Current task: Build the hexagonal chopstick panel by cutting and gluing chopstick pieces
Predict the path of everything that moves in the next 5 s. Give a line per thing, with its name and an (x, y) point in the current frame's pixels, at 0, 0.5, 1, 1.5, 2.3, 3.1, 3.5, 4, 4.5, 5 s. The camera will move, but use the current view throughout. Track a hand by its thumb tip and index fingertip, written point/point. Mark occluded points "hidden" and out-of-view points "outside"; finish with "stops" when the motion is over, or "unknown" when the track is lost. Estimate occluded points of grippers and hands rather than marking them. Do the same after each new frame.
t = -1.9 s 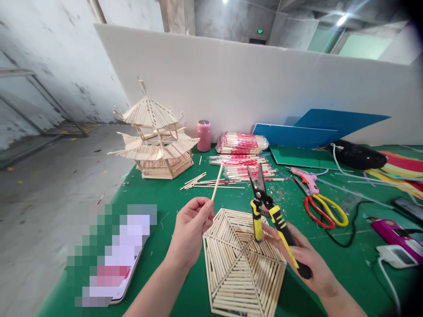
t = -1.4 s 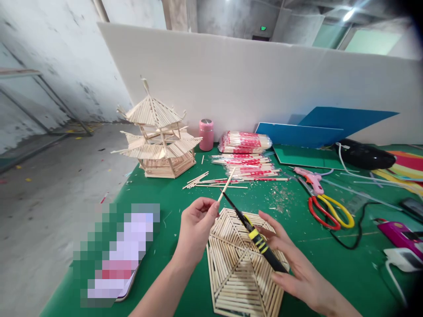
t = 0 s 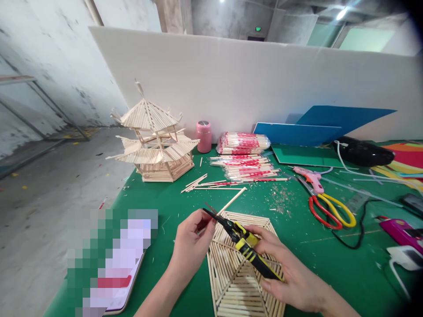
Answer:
yellow and black snips: (241, 240) (244, 242) (236, 243) (239, 244) (240, 242) (244, 244) (248, 249) (253, 275) (252, 266) (281, 223)
wooden chopstick: (211, 220) (215, 218) (213, 218) (218, 218) (223, 214) (225, 220) (223, 221) (220, 239) (221, 235) (205, 207)
left hand: (216, 222)/(218, 224) (218, 222)/(219, 225) (215, 222)/(215, 229) (216, 220)/(217, 233) (215, 219)/(220, 229) (220, 225)/(224, 234) (224, 222)/(225, 233) (229, 243)/(232, 254) (229, 235)/(231, 246) (209, 206)/(208, 215)
right hand: (266, 285)/(253, 261) (271, 291)/(252, 227) (251, 301)/(239, 233) (251, 296)/(238, 237) (249, 282)/(247, 221) (253, 292)/(245, 229) (256, 309)/(239, 238) (263, 293)/(237, 286) outside/(237, 275) (274, 238)/(274, 210)

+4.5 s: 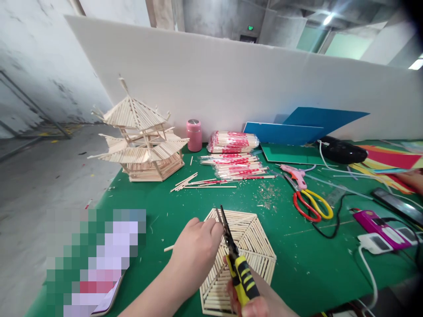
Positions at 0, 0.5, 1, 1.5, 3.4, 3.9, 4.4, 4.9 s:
yellow and black snips: (235, 260) (262, 219) (262, 172) (267, 174) (269, 179) stops
red and yellow scissors: (305, 197) (305, 197) (305, 197) (305, 197) hidden (261, 247) (242, 242) (240, 240)
wooden chopstick: (208, 232) (192, 206) (201, 221) (200, 221) (195, 218) (199, 208) (207, 218) (209, 219)
left hand: (216, 232)/(218, 243) (196, 205)/(196, 214) (200, 223)/(203, 227) (201, 224)/(203, 226) (198, 219)/(200, 224) (201, 210)/(203, 215) (210, 220)/(213, 223) (210, 223)/(212, 230)
right hand: (241, 310)/(224, 270) (258, 233)/(260, 207) (257, 180)/(271, 171) (261, 180)/(276, 175) unknown

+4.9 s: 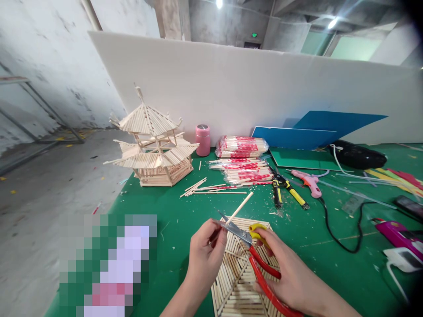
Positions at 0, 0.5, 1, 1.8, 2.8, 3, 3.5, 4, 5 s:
red and yellow scissors: (258, 252) (260, 257) (260, 259) (260, 261) (257, 255) (257, 253) (257, 251) (261, 255) (259, 257)
wooden chopstick: (223, 227) (227, 233) (228, 233) (234, 239) (226, 233) (225, 232) (225, 231) (228, 234) (229, 233)
left hand: (224, 231)/(226, 239) (225, 237)/(230, 247) (225, 238)/(231, 248) (228, 245)/(236, 252) (224, 239)/(231, 241) (224, 238)/(231, 243) (225, 235)/(231, 241) (230, 236)/(237, 244) (227, 237)/(230, 252)
right hand: (256, 279)/(255, 231) (256, 276)/(251, 250) (251, 287)/(247, 258) (252, 277)/(251, 252) (250, 266)/(252, 249) (249, 261)/(252, 245) (249, 262)/(253, 252) (253, 262)/(257, 251) (251, 269)/(255, 254)

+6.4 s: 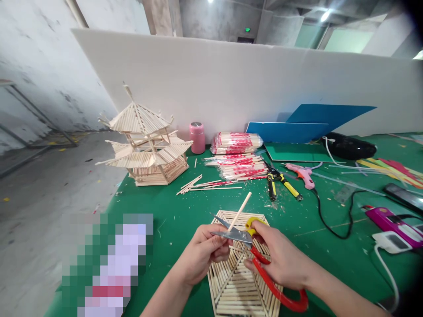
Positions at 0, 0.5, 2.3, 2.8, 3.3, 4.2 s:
red and yellow scissors: (256, 249) (257, 248) (307, 235) stops
wooden chopstick: (226, 234) (227, 231) (241, 299) hidden hidden (196, 222)
left hand: (229, 234)/(231, 247) (231, 232)/(235, 242) (238, 307)/outside unknown
right hand: (250, 262)/(254, 245) (250, 260)/(252, 242) (251, 302)/(260, 313) unknown

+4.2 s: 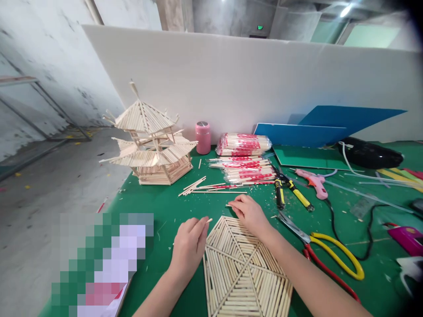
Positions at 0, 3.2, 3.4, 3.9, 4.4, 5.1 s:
wooden chopstick: (197, 228) (195, 231) (196, 226) (198, 227) (202, 243) (208, 287)
left hand: (207, 227)/(210, 220) (202, 225)/(206, 226) (202, 224)/(205, 223) (204, 224)/(206, 223) (209, 240)/(214, 243) (209, 280)/(205, 297)
right hand: (235, 207)/(228, 205) (253, 260)/(244, 244) (234, 293)/(226, 244) (231, 287)/(225, 248) (217, 233)/(212, 221) (203, 251)/(199, 251)

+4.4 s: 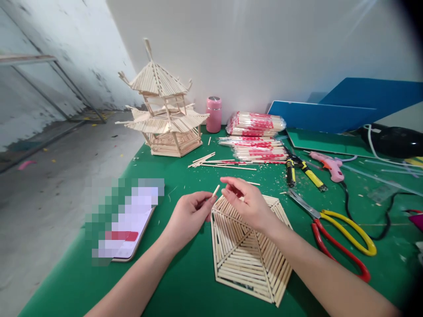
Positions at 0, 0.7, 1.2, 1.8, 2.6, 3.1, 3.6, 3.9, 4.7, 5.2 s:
wooden chopstick: (209, 202) (212, 239) (211, 242) stops
left hand: (216, 198)/(220, 204) (214, 234)/(209, 247) (209, 235)/(206, 248) (209, 232)/(206, 248) stops
right hand: (224, 191)/(219, 183) (209, 210)/(205, 210) (216, 205)/(208, 203) (225, 212)/(217, 211) (215, 211)/(215, 216) (217, 213)/(208, 213) (218, 210)/(208, 210) (222, 201)/(214, 201) (248, 185)/(242, 183) (240, 193)/(234, 193)

